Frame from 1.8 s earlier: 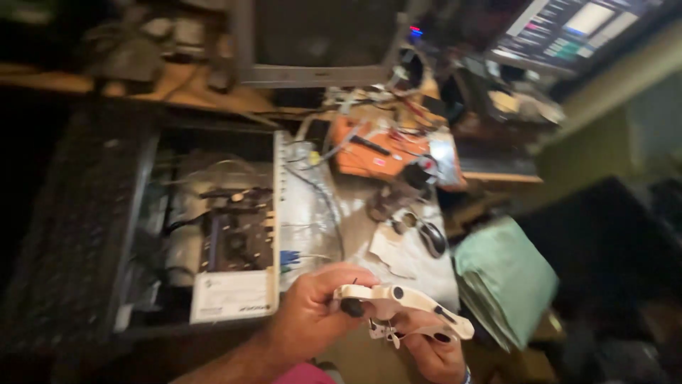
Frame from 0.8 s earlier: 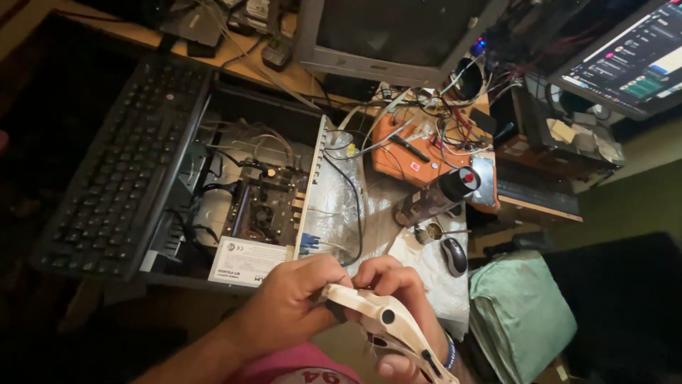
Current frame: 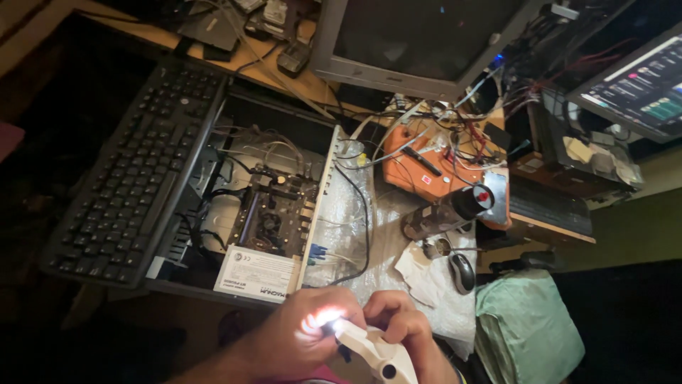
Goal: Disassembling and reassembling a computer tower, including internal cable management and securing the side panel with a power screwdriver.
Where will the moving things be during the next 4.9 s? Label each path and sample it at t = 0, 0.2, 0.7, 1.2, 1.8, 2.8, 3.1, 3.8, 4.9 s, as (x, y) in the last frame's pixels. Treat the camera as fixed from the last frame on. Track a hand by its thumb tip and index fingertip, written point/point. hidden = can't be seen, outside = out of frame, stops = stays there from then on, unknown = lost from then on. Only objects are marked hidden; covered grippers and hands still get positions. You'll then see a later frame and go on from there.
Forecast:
white magnifier glasses with LED light: (378, 357) (374, 347) (277, 271) (269, 270) (279, 260) (292, 273) (266, 266) (256, 241) (284, 293)
left hand: (344, 334)/(358, 336) (347, 325)/(353, 322) (236, 270)/(244, 252) (241, 285)/(243, 265) (239, 267)/(242, 254) (250, 279)/(254, 266) (226, 272)/(234, 260) (207, 248)/(219, 236) (249, 307)/(246, 300)
right hand: (394, 381)/(392, 344) (373, 365)/(380, 325) (259, 291)/(285, 243) (250, 300)/(267, 243) (266, 289)/(287, 245) (303, 279)/(309, 256) (282, 265)/(283, 256) (268, 248)/(271, 232) (307, 298)/(302, 278)

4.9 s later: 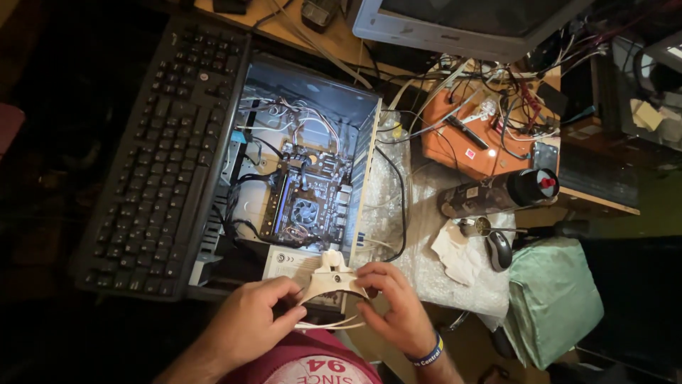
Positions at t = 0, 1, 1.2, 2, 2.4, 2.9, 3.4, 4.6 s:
bundle of thin multicolored wires: (302, 115) (302, 115) (302, 115) (310, 114) (327, 124) (315, 129) (298, 139) (313, 131)
left hand: (302, 311)/(298, 303) (297, 297)/(289, 272) (293, 293)/(304, 278) (293, 122)/(289, 127) (304, 127)/(306, 124) (297, 121)/(295, 128) (291, 113)/(290, 123) (294, 120)/(293, 127)
right hand: (362, 300)/(357, 282) (373, 301)/(374, 258) (362, 298)/(359, 259) (377, 160)/(380, 159) (337, 138)/(340, 127) (312, 131)/(314, 127) (296, 126)/(303, 131) (304, 147)/(315, 134)

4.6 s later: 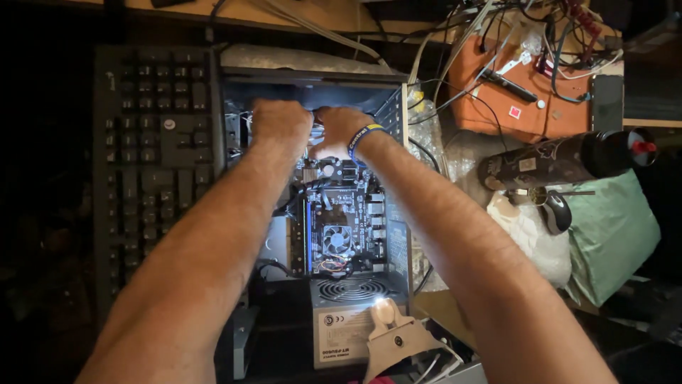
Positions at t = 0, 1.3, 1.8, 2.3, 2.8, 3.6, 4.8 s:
bundle of thin multicolored wires: (315, 130) (305, 132) (308, 130) (308, 130) (310, 143) (308, 129) (311, 132)
left hand: (291, 125)/(291, 132) (308, 156)/(291, 145) (301, 136)/(291, 135) (291, 130)/(294, 135) (311, 128)/(303, 136) (293, 131)/(307, 118) (289, 139)/(306, 131)
right hand: (311, 156)/(318, 133) (313, 138)/(319, 142) (315, 144)/(336, 129) (308, 144)/(313, 162) (307, 134)/(309, 145) (315, 112)/(316, 117) (309, 117)/(307, 124)

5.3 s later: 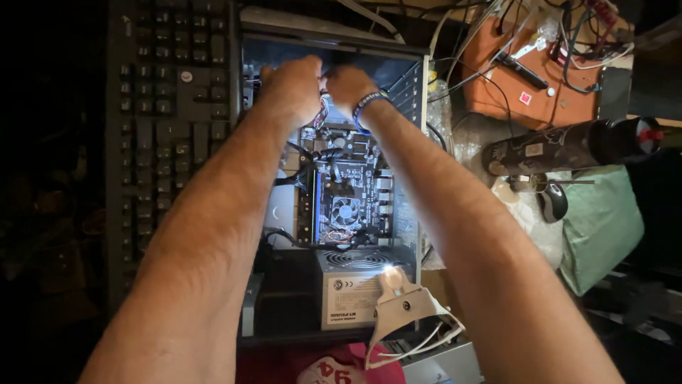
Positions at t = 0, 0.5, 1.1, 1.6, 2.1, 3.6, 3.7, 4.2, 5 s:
left hand: (307, 103)/(323, 89) (324, 95)/(318, 96) (302, 102)/(316, 92) (304, 91)/(316, 85) (302, 97)/(309, 88) (314, 96)/(312, 96) (318, 95)/(311, 95) (311, 100)/(308, 90) (309, 103)/(308, 98)
right hand: (332, 80)/(326, 91) (312, 110)/(323, 112) (330, 73)/(329, 84) (325, 76)/(325, 84) (321, 85)/(322, 88) (330, 101)/(334, 91) (331, 102)/(334, 91) (327, 100)/(334, 77) (332, 95)/(336, 78)

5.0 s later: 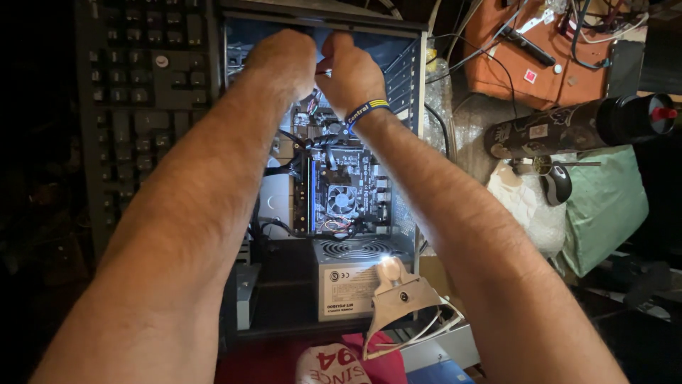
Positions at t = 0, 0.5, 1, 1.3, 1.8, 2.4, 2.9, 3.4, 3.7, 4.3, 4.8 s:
bundle of thin multicolored wires: (315, 92) (317, 92) (312, 82) (309, 77) (304, 85) (296, 78) (290, 86) (298, 103) (306, 110) (307, 102) (316, 91)
left hand: (298, 85)/(298, 80) (319, 69)/(304, 74) (289, 103)/(288, 101) (284, 81)/(287, 87) (281, 76)/(279, 86) (271, 72)/(272, 84) (256, 96)/(252, 98) (279, 94)/(271, 85) (288, 123)/(278, 85) (285, 120)/(284, 97) (292, 89)/(311, 94)
right hand: (323, 76)/(327, 57) (322, 69)/(328, 51) (324, 84)/(333, 75) (326, 67)/(327, 74) (322, 79)/(323, 89) (315, 75)/(313, 78) (309, 79)/(315, 88) (295, 73)/(303, 84) (293, 75)/(301, 82) (312, 81)/(303, 73) (312, 66)/(312, 62)

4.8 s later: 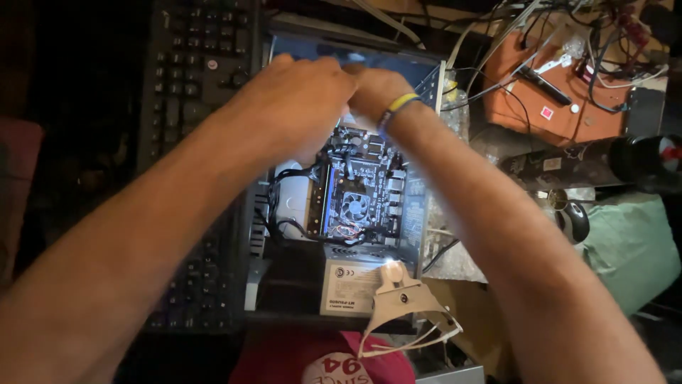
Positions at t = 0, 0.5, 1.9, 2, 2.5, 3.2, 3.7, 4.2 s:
white magnifier glasses with LED light: (405, 306) (405, 306) (405, 306) (405, 306) (405, 306) (406, 315) (396, 309) (447, 302)
bundle of thin multicolored wires: (345, 113) (334, 94) stops
left hand: (326, 104)/(341, 110) (192, 339)/(210, 302) outside outside (346, 374)/(352, 369) (324, 355)/(314, 332) (341, 349)/(340, 334) (394, 346)/(387, 332)
right hand: (345, 90)/(345, 87) (489, 224)/(478, 199) (509, 298)/(496, 294) (513, 296)/(501, 292) (514, 282)/(501, 283) (447, 309)/(424, 296) (429, 315)/(416, 309) (484, 289)/(458, 281)

